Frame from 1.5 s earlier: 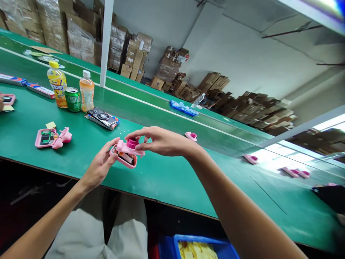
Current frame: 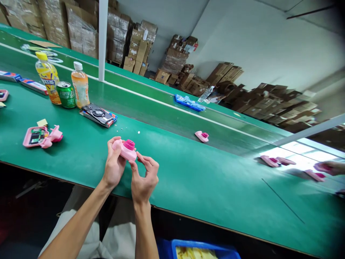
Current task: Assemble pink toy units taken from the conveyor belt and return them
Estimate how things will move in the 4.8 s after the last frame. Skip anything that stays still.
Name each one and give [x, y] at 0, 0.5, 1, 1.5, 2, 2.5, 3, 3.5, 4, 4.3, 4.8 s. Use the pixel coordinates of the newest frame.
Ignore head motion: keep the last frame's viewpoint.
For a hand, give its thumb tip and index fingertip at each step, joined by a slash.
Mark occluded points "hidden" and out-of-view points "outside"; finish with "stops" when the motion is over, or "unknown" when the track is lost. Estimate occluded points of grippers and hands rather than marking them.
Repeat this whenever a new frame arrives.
pink toy camera: [125, 150] [167, 120] [178, 127] stops
pink toy camera: [43, 137] [43, 137] [62, 144] [82, 152] [119, 167] [113, 168] [113, 168] [113, 168] [119, 164] [120, 164] [120, 170]
yellow backing paper: [42, 123] [42, 123] [42, 123] [68, 140] [97, 159] [97, 151] [98, 154] [167, 218] hidden hidden hidden
right hand: [132, 159]/[138, 155] [166, 125]/[169, 126] [153, 122]/[159, 122] [82, 142]/[85, 139] [102, 153]/[99, 150] [103, 148]/[101, 149] [112, 154]/[100, 158] [144, 193]/[142, 183] unknown

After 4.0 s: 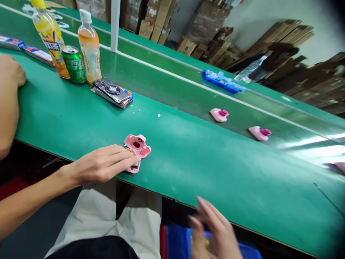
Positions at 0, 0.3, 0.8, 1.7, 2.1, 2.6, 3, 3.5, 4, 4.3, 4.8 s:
pink toy camera: [136, 153] [137, 152] [135, 156] [133, 155] [132, 154] [131, 154] [119, 145] [107, 110] [140, 127] [146, 128] [153, 135]
left hand: [126, 165]/[138, 163] [128, 167]/[135, 166] [124, 163]/[128, 150] [122, 163]/[125, 157] [121, 164]/[122, 162] [121, 166]/[124, 161] [113, 151]/[115, 131] [100, 99]/[126, 99] [118, 113]/[128, 112] [126, 114]/[129, 114] [140, 123]/[134, 121]

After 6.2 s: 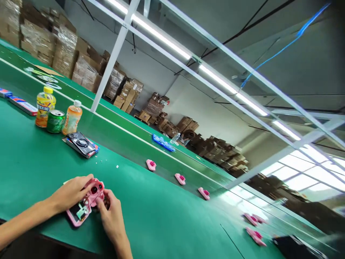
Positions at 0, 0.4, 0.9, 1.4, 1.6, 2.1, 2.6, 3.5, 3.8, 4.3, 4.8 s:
pink toy camera: [86, 203] [92, 211] [89, 205] [89, 205] [89, 205] [89, 205] [89, 205] [90, 197] [91, 198] [92, 201] [92, 203]
yellow backing paper: [58, 182] [73, 199] [76, 188] [75, 190] [75, 188] outside hidden hidden hidden hidden hidden
left hand: [93, 181]/[92, 184] [73, 204]/[82, 196] [86, 189]/[88, 190] [84, 191]/[88, 190] [81, 186]/[87, 180] [79, 182]/[80, 173] [79, 206]/[90, 199] [80, 202]/[87, 203] [82, 201]/[86, 204] [80, 206]/[85, 207] [75, 220]/[85, 212]
right hand: [97, 198]/[97, 191] [106, 198]/[108, 189] [84, 187]/[80, 186] [84, 187]/[81, 190] [82, 191]/[76, 193] outside/[121, 257] unknown

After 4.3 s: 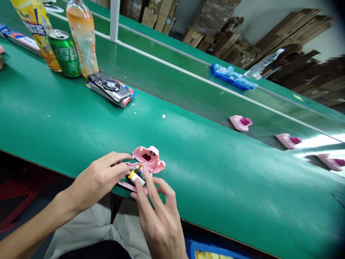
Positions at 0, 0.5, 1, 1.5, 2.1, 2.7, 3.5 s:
pink toy camera: [142, 169] [142, 173] [134, 181] hidden [133, 177] [135, 164] [123, 194]
left hand: [126, 171]/[133, 171] [126, 182]/[135, 174] [125, 183]/[132, 168] [96, 148]/[121, 125] [115, 142]/[123, 131] [135, 139]/[127, 132] [124, 159]/[131, 150]
right hand: [142, 191]/[136, 177] [165, 146]/[164, 160] [134, 151]/[143, 150] [124, 164]/[104, 154] [142, 155]/[139, 146] [146, 152]/[139, 149] [139, 177]/[144, 172]

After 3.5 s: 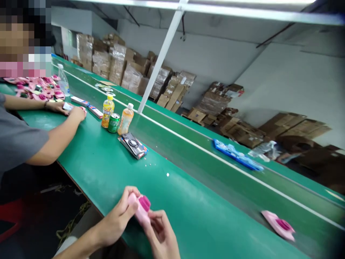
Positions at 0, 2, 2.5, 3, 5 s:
pink toy camera: [140, 209] hidden hidden [216, 193] [216, 193]
pink toy camera: [83, 125] [83, 125] [101, 161] [142, 217] [141, 218]
yellow backing paper: hidden hidden [97, 146] [131, 187] hidden
left hand: [137, 197]/[140, 193] [125, 173]/[125, 166] [99, 147]/[95, 145] [134, 181]/[127, 175] [139, 197]/[138, 182]

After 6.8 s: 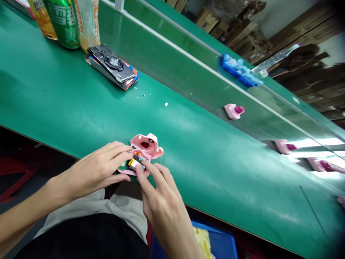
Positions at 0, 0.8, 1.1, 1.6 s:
pink toy camera: [140, 154] [139, 154] [135, 131] [141, 122]
left hand: [131, 170]/[137, 159] [127, 169]/[136, 166] [115, 140]/[122, 119] [120, 114]/[137, 104]
right hand: [144, 179]/[134, 164] [130, 143]/[149, 143] [140, 130]/[138, 126] [158, 114]/[152, 110]

